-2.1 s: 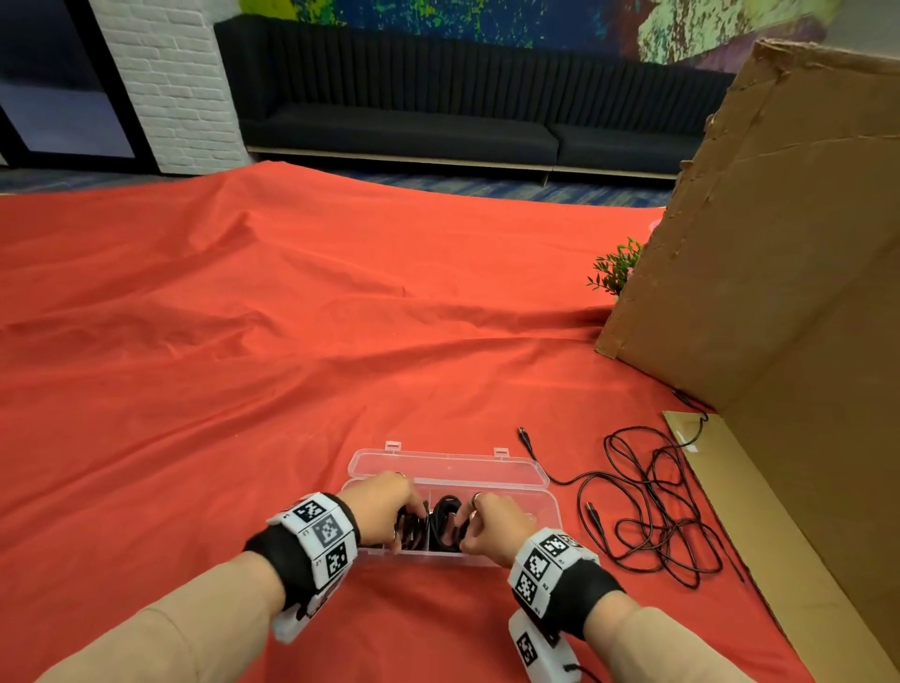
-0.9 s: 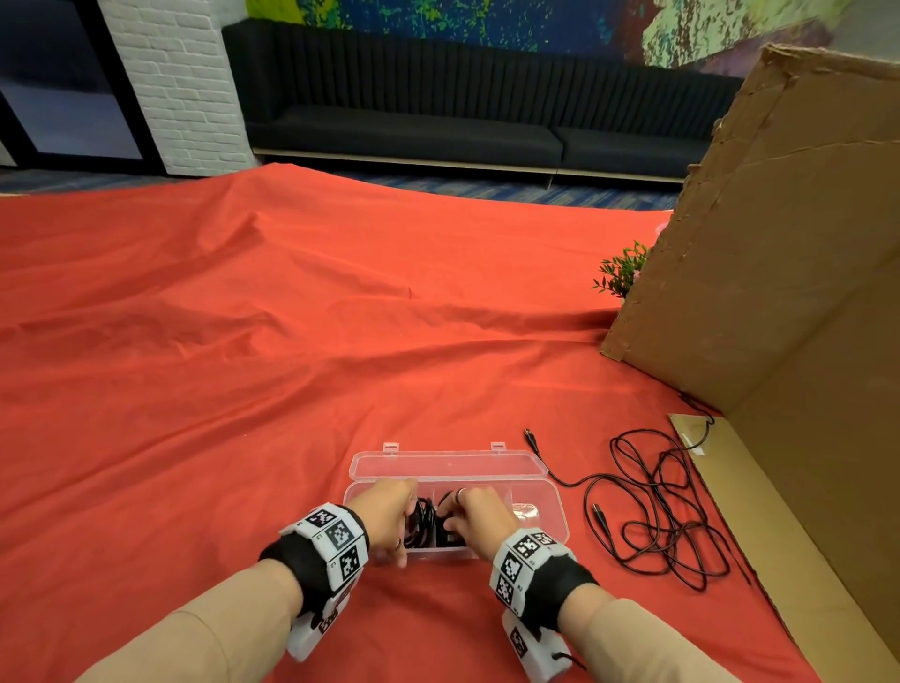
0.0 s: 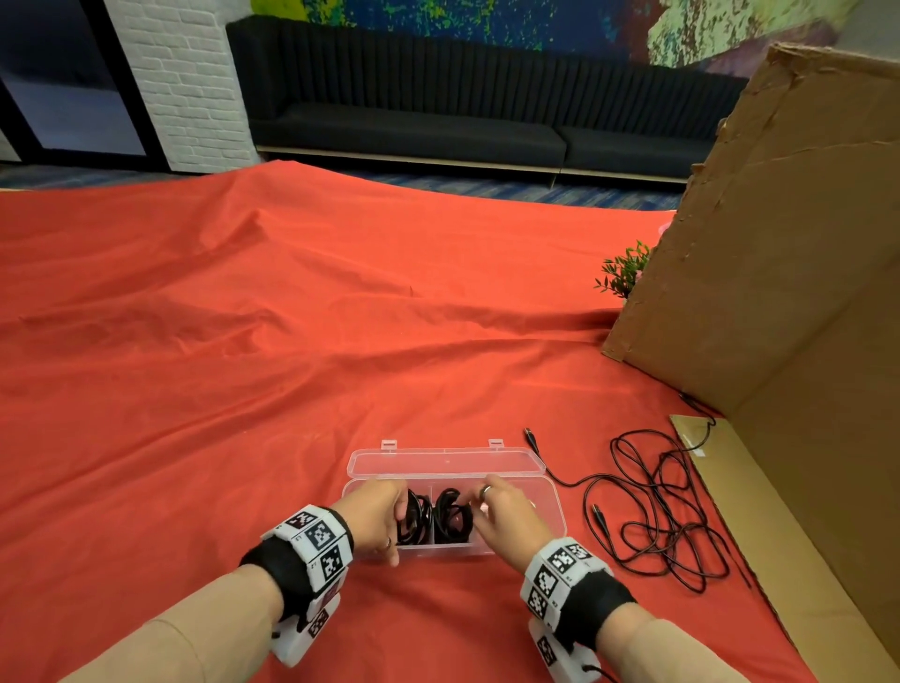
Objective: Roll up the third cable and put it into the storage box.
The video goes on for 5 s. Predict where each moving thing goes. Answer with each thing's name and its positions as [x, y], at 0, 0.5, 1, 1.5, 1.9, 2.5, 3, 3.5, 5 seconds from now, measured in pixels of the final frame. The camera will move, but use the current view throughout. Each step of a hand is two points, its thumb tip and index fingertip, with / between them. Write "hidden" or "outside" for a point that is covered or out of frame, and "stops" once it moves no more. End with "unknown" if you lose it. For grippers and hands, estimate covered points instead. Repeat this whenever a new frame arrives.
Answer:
black cable: [451, 517] [426, 517] [431, 512] [447, 497] [445, 492] [437, 513] [446, 519] [442, 520] [437, 522]
left hand: [386, 550]/[401, 517] [395, 550]/[422, 482] [408, 554]/[425, 482] [395, 491]/[398, 485] [397, 504]/[387, 505] [403, 510]/[398, 493] [435, 511]/[425, 480] [427, 504]/[413, 481] [419, 491]/[422, 489]
right hand: [473, 500]/[459, 501] [414, 529]/[411, 496] [419, 528]/[430, 503] [416, 537]/[424, 499] [418, 521]/[426, 480] [425, 514]/[423, 491] [429, 500]/[422, 494] [427, 500]/[433, 487] [440, 506]/[431, 505]

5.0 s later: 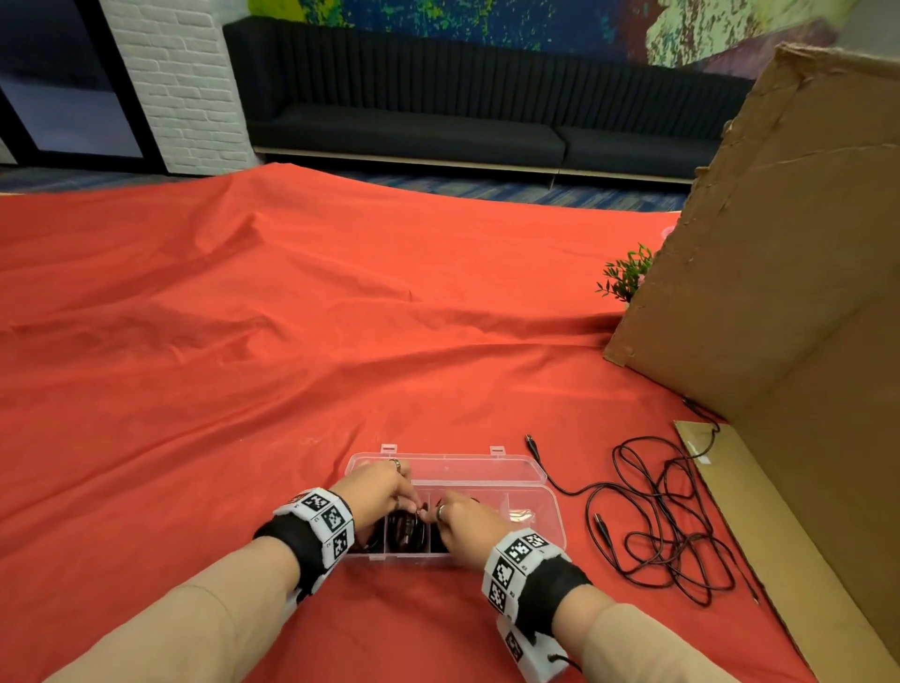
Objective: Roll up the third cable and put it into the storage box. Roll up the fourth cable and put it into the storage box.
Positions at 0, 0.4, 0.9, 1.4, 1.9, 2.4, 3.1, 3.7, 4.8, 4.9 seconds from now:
black cable: [437, 535] [435, 533] [438, 514] [444, 505] [442, 504] [442, 506] [438, 528] [446, 528] stops
black cable: [648, 525] [648, 525] [648, 525] [648, 525] [648, 525] [648, 525] [648, 525] [648, 525] [528, 417] [512, 405]
left hand: [420, 504]/[423, 500] [412, 487]/[409, 480] [404, 480]/[409, 485] [406, 484]/[409, 491] [396, 497]/[401, 503] [368, 497]/[416, 494] [403, 541]/[404, 519] [399, 514]/[414, 508] [469, 415]/[480, 400] [489, 421]/[510, 428]
right hand: [441, 519]/[432, 517] [440, 518]/[431, 510] [446, 520]/[445, 519] [443, 532]/[421, 519] [441, 531]/[422, 523] [437, 534]/[428, 530] [450, 523]/[428, 521] [459, 499]/[448, 498] [535, 412]/[525, 414] [524, 399]/[517, 399]

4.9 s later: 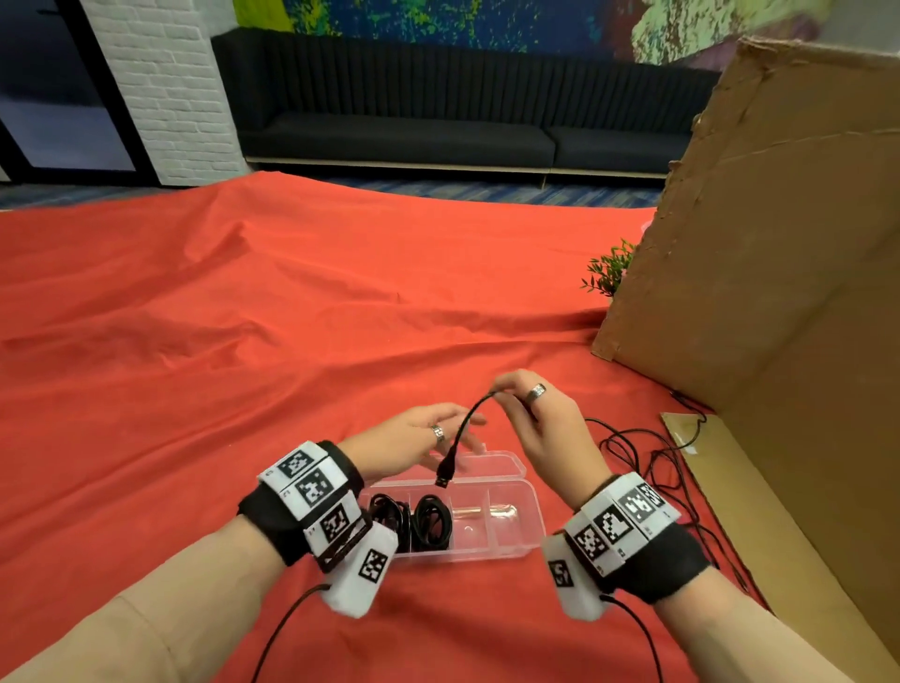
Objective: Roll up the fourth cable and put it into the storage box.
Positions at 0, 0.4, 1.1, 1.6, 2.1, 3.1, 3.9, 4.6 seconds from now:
black cable: [485, 399] [416, 407] [394, 406] [448, 398] [452, 411] [405, 374] [404, 447] [415, 435]
left hand: [466, 416]/[488, 423] [396, 337]/[431, 341] [419, 339]/[441, 334] [468, 363]/[500, 374] [455, 372]/[484, 410] [431, 392]/[430, 391] [439, 465]/[415, 483] [455, 448]/[441, 475]
right hand: [499, 393]/[493, 393] [424, 453]/[439, 461] [400, 484]/[421, 498] [481, 397]/[494, 404] [503, 392]/[521, 408] [452, 488]/[477, 510] [484, 410]/[505, 413] [473, 407]/[494, 431]

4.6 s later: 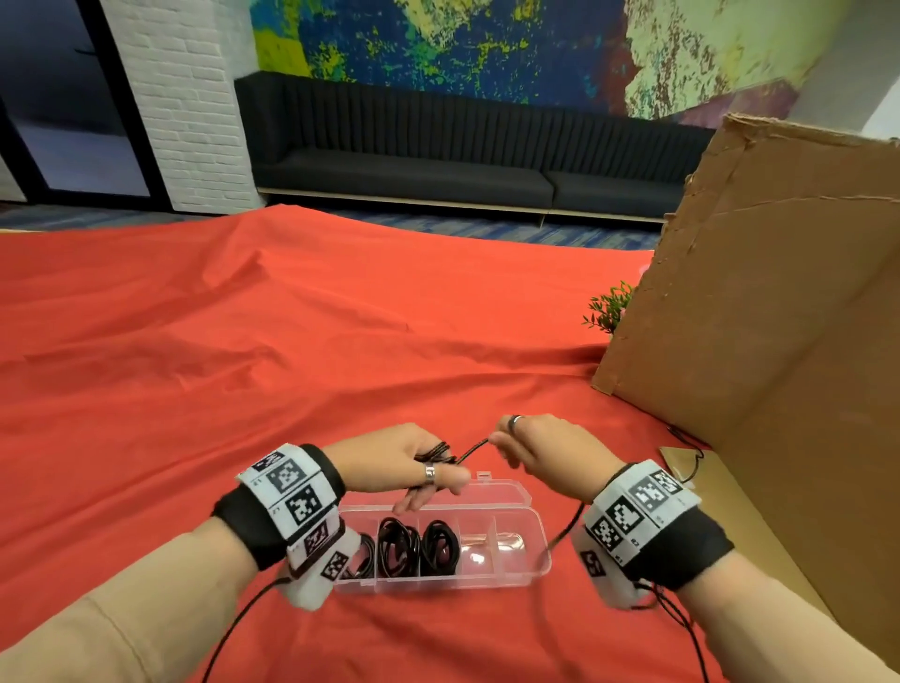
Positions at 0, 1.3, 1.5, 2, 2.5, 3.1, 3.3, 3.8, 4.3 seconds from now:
black cable: [439, 455] [428, 424] [433, 415] [443, 422] [422, 396] [439, 378] [420, 365] [459, 456] [441, 431]
left hand: [473, 469]/[458, 496] [436, 389]/[456, 429] [458, 422]/[464, 421] [451, 406]/[471, 426] [442, 429]/[450, 404] [459, 374]/[475, 362] [434, 374]/[452, 369] [465, 444]/[466, 466] [441, 401]/[459, 401]
right hand: [487, 432]/[507, 456] [446, 447]/[461, 466] [471, 422]/[478, 435] [467, 465]/[463, 437] [494, 417]/[503, 432] [457, 421]/[453, 449] [412, 494]/[416, 527] [454, 407]/[457, 438] [464, 408]/[468, 421]

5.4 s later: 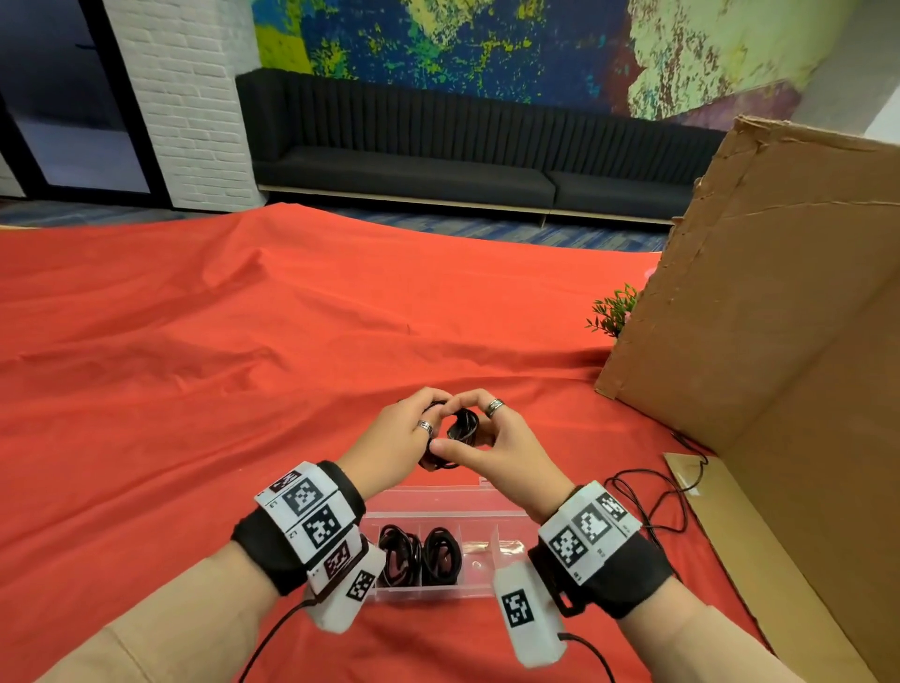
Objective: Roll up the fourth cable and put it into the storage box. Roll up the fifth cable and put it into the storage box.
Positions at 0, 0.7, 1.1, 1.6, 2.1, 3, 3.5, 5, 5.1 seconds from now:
black cable: [453, 434] [462, 473] [488, 546] [488, 554] [473, 556] [473, 558] [474, 561] [482, 565] [482, 565]
black cable: [654, 497] [654, 497] [654, 497] [654, 497] [654, 497] [654, 497] [654, 497] [515, 497] [536, 497]
left hand: [436, 404]/[460, 402] [458, 444]/[467, 442] [469, 528]/[485, 518] [452, 562]/[456, 525] [459, 586]/[465, 564] [463, 580]/[463, 567] [467, 580]/[471, 559] [494, 472]/[492, 508] [499, 463]/[492, 499]
right hand: [433, 442]/[444, 418] [484, 456]/[488, 457] [499, 527]/[509, 532] [498, 536]/[497, 537] [490, 536]/[483, 527] [496, 590]/[498, 599] [503, 610]/[510, 595] [488, 496]/[501, 512] [497, 476]/[513, 495]

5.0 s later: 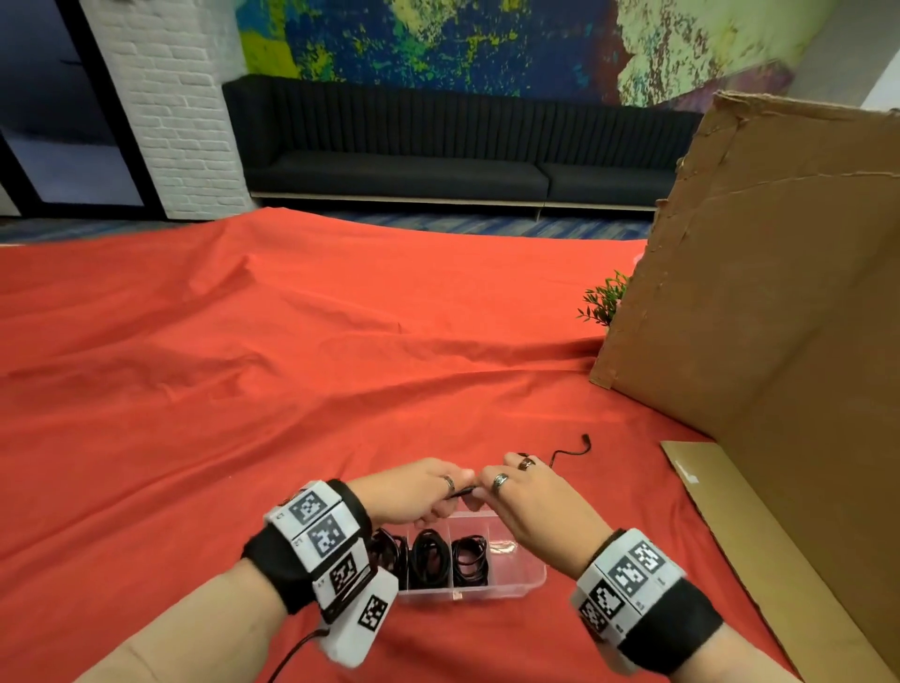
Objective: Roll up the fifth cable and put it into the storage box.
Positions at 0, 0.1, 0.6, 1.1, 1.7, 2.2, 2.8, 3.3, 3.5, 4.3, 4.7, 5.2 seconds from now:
black cable: [471, 491] [485, 489] [487, 390] [460, 418] [507, 440] [485, 388] [477, 353] [456, 391] [506, 376] [432, 332] [464, 410] [444, 379]
left hand: [478, 467]/[476, 505] [480, 458]/[473, 495] [431, 386]/[454, 400] [450, 330]/[464, 342] [438, 371]/[434, 410] [303, 316]/[312, 344] [448, 333]/[473, 366] [402, 349]/[391, 357] [472, 395]/[468, 435] [451, 313]/[471, 304] [485, 397]/[497, 426] [459, 414]/[462, 383]
right hand: [472, 493]/[487, 508] [479, 471]/[497, 490] [511, 433]/[512, 449] [442, 463]/[458, 484] [530, 433]/[520, 438] [673, 401]/[664, 397] [471, 365]/[472, 351] [527, 401]/[545, 432] [551, 344]/[557, 355] [421, 464]/[447, 483] [494, 378]/[504, 403] [475, 416]/[484, 439]

